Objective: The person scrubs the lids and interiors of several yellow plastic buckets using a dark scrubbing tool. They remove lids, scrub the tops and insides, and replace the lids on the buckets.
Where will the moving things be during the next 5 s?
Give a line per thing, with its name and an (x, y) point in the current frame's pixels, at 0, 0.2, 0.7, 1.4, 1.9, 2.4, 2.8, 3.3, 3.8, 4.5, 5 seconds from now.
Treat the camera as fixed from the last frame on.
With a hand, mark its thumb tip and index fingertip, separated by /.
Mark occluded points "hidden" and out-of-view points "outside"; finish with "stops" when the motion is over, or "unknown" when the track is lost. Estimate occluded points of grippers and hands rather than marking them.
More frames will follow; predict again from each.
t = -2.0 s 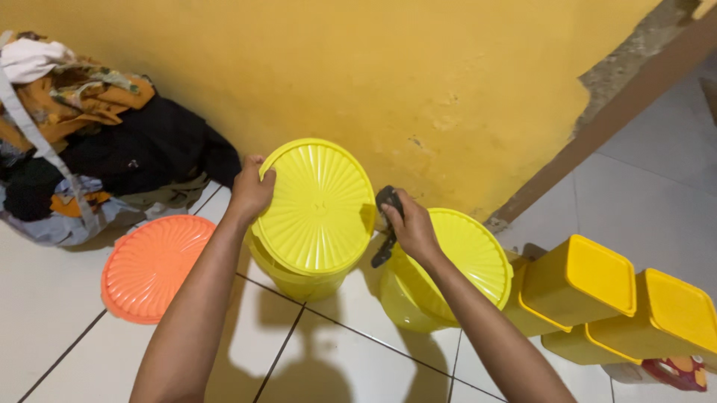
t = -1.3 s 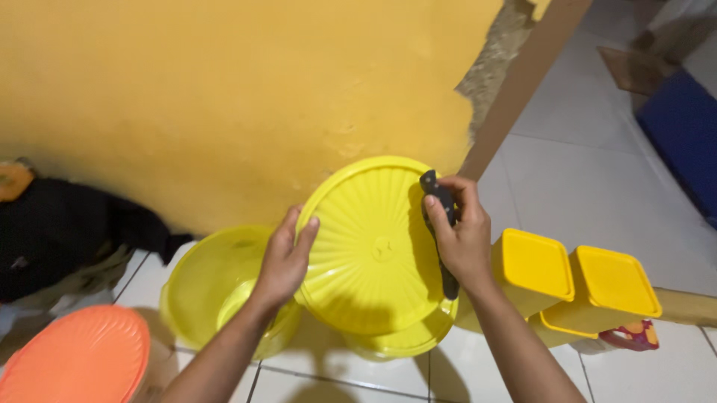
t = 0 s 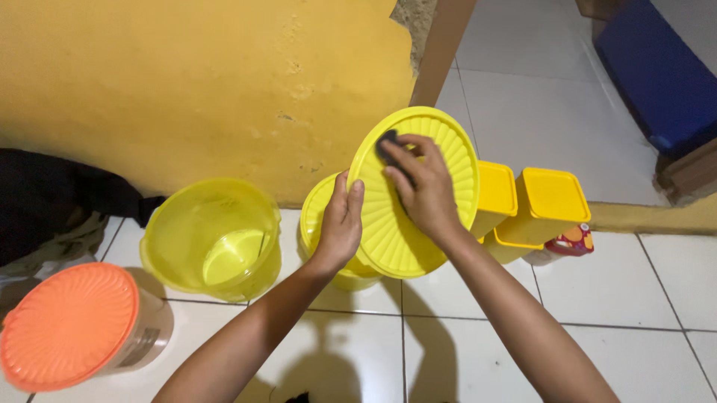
round yellow ribbed lid: (412, 193) (415, 202) (436, 211) (447, 217) (440, 220) (418, 214) (433, 210) (426, 193) (420, 229) (435, 212) (440, 210)
dark dotted scrubbing cloth: (391, 154) (383, 246) (414, 235) (410, 247) (421, 229) (452, 209) (436, 214) (477, 207) (462, 209) (434, 239) (431, 229)
left hand: (357, 183)/(357, 170) (348, 185)/(354, 183) (377, 188)/(378, 181) (379, 193)/(380, 190) (376, 191)/(377, 193) (362, 186)/(363, 192) (377, 184)/(377, 186) (357, 176)/(367, 174) (378, 179)/(384, 175) (383, 180)/(382, 178) (387, 183)/(388, 175)
right hand: (389, 171)/(388, 144) (367, 212)/(359, 193) (409, 184)/(403, 170) (404, 194)/(400, 179) (419, 176)/(416, 158) (464, 168)/(462, 155) (440, 162)/(442, 144) (481, 159)/(490, 143) (447, 170)/(440, 156) (422, 173)/(414, 157) (421, 166)/(421, 151)

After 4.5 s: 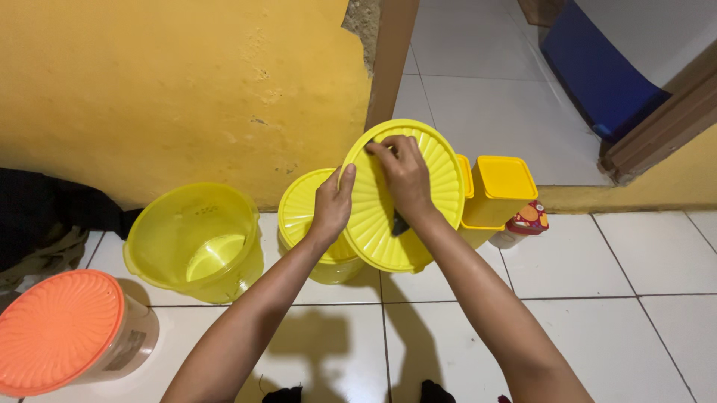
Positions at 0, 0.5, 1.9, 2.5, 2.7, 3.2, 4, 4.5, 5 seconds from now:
round yellow ribbed lid: (401, 196) (403, 192) (408, 189) (401, 198) (414, 196) (417, 194) (404, 194) (402, 182) (412, 190)
dark dotted scrubbing cloth: (399, 218) (396, 209) (439, 182) (427, 186) (449, 187) (445, 193) (412, 205) (411, 210) (415, 194)
left hand: (352, 169)/(353, 170) (355, 170)/(356, 165) (355, 175)/(359, 169) (362, 170)/(370, 164) (366, 167)/(372, 157) (369, 165)/(375, 155) (359, 165)/(361, 154) (351, 159)/(353, 148) (370, 166)/(368, 152)
right hand: (385, 160)/(376, 146) (384, 154)/(382, 140) (433, 134)/(436, 125) (409, 141)/(413, 134) (396, 142)/(403, 137) (389, 138)/(397, 134) (394, 165)/(382, 143) (386, 164)/(378, 145) (409, 133)/(413, 120)

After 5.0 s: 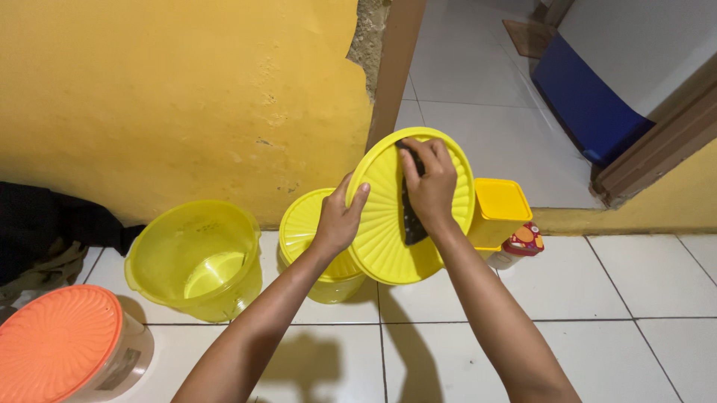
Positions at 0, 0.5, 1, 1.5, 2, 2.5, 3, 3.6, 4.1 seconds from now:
round yellow ribbed lid: (408, 206) (394, 198) (402, 206) (399, 194) (398, 223) (406, 207) (406, 207) stops
dark dotted scrubbing cloth: (411, 210) (404, 225) (402, 216) (411, 210) (422, 214) (425, 214) (406, 219) (399, 219) (401, 206)
left hand: (367, 183)/(366, 170) (351, 176)/(349, 163) (363, 183)/(361, 169) (353, 178)/(352, 162) (371, 202)/(372, 183) (365, 186)/(364, 165) (373, 192)/(366, 164) (362, 190)/(357, 164) (359, 187)/(355, 164)
right hand: (404, 152)/(408, 140) (387, 174)/(384, 159) (392, 164)/(391, 149) (407, 163)/(408, 151) (406, 170)/(408, 161) (371, 176)/(371, 168) (394, 155)/(397, 147) (393, 169)/(382, 152) (403, 151)/(399, 141)

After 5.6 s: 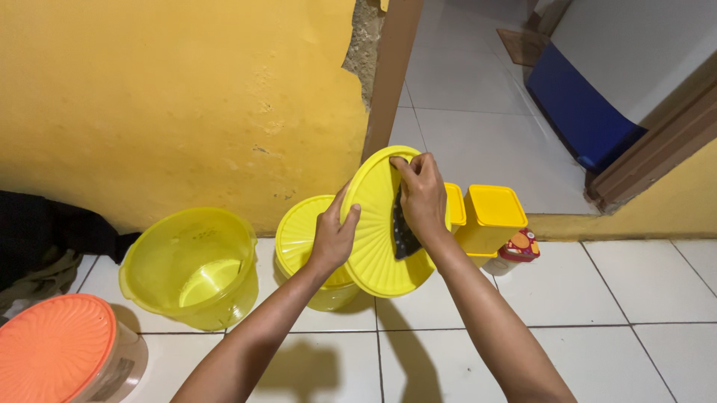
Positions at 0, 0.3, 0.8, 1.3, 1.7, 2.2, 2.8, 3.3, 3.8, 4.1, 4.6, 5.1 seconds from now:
round yellow ribbed lid: (392, 222) (385, 210) (393, 210) (385, 203) (394, 211) (399, 210) (403, 224) (385, 196) (365, 182) (341, 162) (341, 165) (374, 209)
dark dotted scrubbing cloth: (402, 224) (402, 232) (406, 214) (404, 231) (413, 216) (411, 211) (410, 217) (400, 223) (411, 202) (375, 212) (402, 201) (441, 170)
left hand: (358, 203)/(353, 175) (340, 198)/(336, 176) (353, 202)/(349, 175) (339, 193)/(335, 171) (353, 201)/(349, 176) (348, 198)/(344, 176) (361, 206)/(358, 184) (336, 190)/(332, 169) (318, 181)/(313, 162) (293, 176)/(281, 159) (286, 177)/(271, 156) (299, 194)/(298, 175)
right hand: (404, 178)/(394, 160) (397, 184)/(389, 172) (413, 163)/(406, 146) (403, 176)/(396, 166) (417, 163)/(412, 149) (414, 158)/(410, 147) (404, 169)/(403, 161) (392, 180)/(387, 169) (411, 177)/(404, 159) (359, 224)/(345, 213) (403, 191)/(400, 177) (438, 177)/(430, 157)

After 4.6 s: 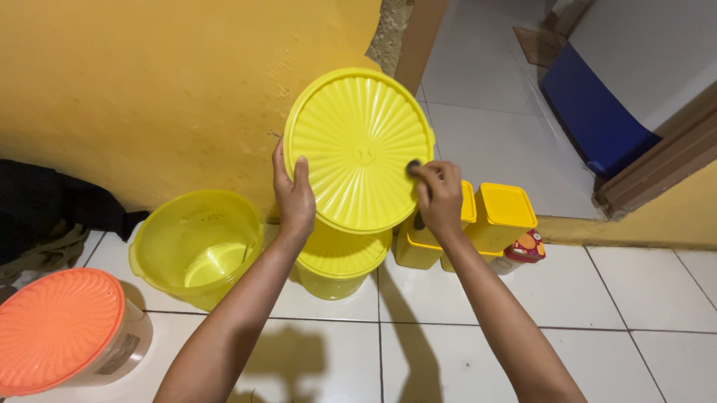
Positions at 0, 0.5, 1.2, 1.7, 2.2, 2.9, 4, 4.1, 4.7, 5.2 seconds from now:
round yellow ribbed lid: (358, 151) (390, 199) (408, 203) (423, 202) (419, 201) (403, 183) (427, 197) (427, 196) (392, 170) (346, 176)
dark dotted scrubbing cloth: (417, 193) (461, 164) (462, 172) (460, 191) (439, 208) (408, 231) (445, 206) (439, 209) (445, 206) (400, 191)
left hand: (302, 159)/(288, 136) (315, 178)/(314, 158) (365, 185)/(360, 161) (376, 178)/(372, 159) (373, 177)/(371, 159) (358, 153)/(356, 139) (381, 182)/(372, 167) (382, 183)/(374, 167) (341, 165)/(331, 151) (292, 179)/(279, 163)
right hand: (419, 182)/(417, 168) (457, 170)/(451, 149) (410, 147)/(415, 136) (413, 150)/(408, 139) (395, 168)/(388, 152) (395, 169)/(389, 159) (450, 138)/(451, 131) (441, 140)/(442, 132) (444, 163)/(446, 156) (389, 192)/(400, 168)

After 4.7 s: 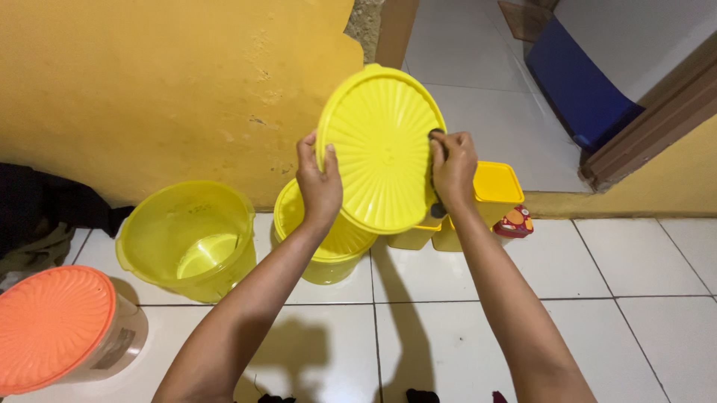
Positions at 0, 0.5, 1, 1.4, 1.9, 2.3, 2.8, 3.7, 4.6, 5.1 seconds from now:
round yellow ribbed lid: (382, 150) (335, 160) (330, 209) (322, 214) (319, 214) (313, 231) stops
dark dotted scrubbing cloth: (436, 185) (390, 172) (387, 214) (373, 221) (361, 209) (285, 229) (203, 264) (175, 262) (366, 173) (430, 186)
translucent yellow plastic bucket: (188, 240) (188, 240) (188, 240) (188, 240) (188, 240) (188, 240) (188, 240) (160, 205) (325, 152) (349, 162)
left hand: (330, 147)/(320, 134) (282, 166)/(268, 150) (289, 216)/(280, 199) (288, 224)/(276, 215) (294, 224)/(273, 206) (266, 218)/(233, 190) (196, 273)/(160, 250) (111, 237)/(39, 212) (260, 170)/(237, 110) (283, 178)/(264, 118)
right hand: (433, 142)/(435, 134) (380, 173)/(389, 150) (383, 211)/(381, 196) (370, 219)/(367, 203) (372, 218)/(356, 203) (283, 216)/(275, 206) (199, 257)/(190, 245) (182, 270)/(168, 261) (385, 181)/(372, 180) (392, 198)/(386, 200)

